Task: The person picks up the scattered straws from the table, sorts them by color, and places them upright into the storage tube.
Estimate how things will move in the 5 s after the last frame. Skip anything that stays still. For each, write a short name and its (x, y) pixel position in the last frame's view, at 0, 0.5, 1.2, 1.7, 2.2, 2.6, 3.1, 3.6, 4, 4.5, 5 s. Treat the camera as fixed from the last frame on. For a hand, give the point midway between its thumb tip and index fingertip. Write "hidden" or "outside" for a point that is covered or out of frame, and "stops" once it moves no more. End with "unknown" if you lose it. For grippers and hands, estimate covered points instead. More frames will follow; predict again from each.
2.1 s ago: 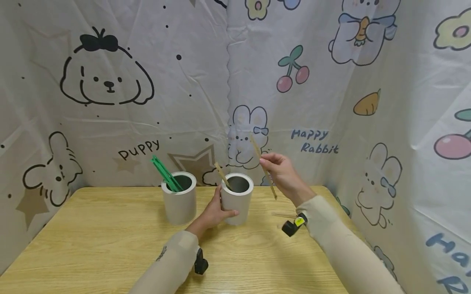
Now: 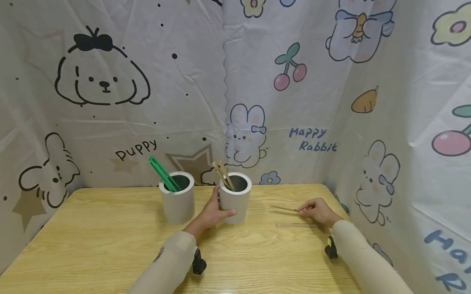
tan paper-wrapped straw: (297, 211) (274, 157) (232, 153) (228, 173) stops
tan paper-wrapped straw: (304, 225) (304, 225) (304, 225) (304, 225) (304, 225) (304, 225) (308, 220) (277, 168) (249, 145) (234, 154) (231, 161)
right hand: (297, 209) (273, 158) (233, 156) (249, 168) (298, 200) (310, 218) (306, 216) (276, 169) (250, 149) (235, 158) (235, 165)

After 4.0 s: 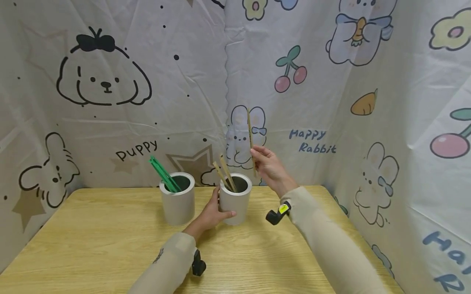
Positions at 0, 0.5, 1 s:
tan paper-wrapped straw: (252, 145) (237, 154) (234, 161)
right hand: (251, 150) (236, 159) (235, 166)

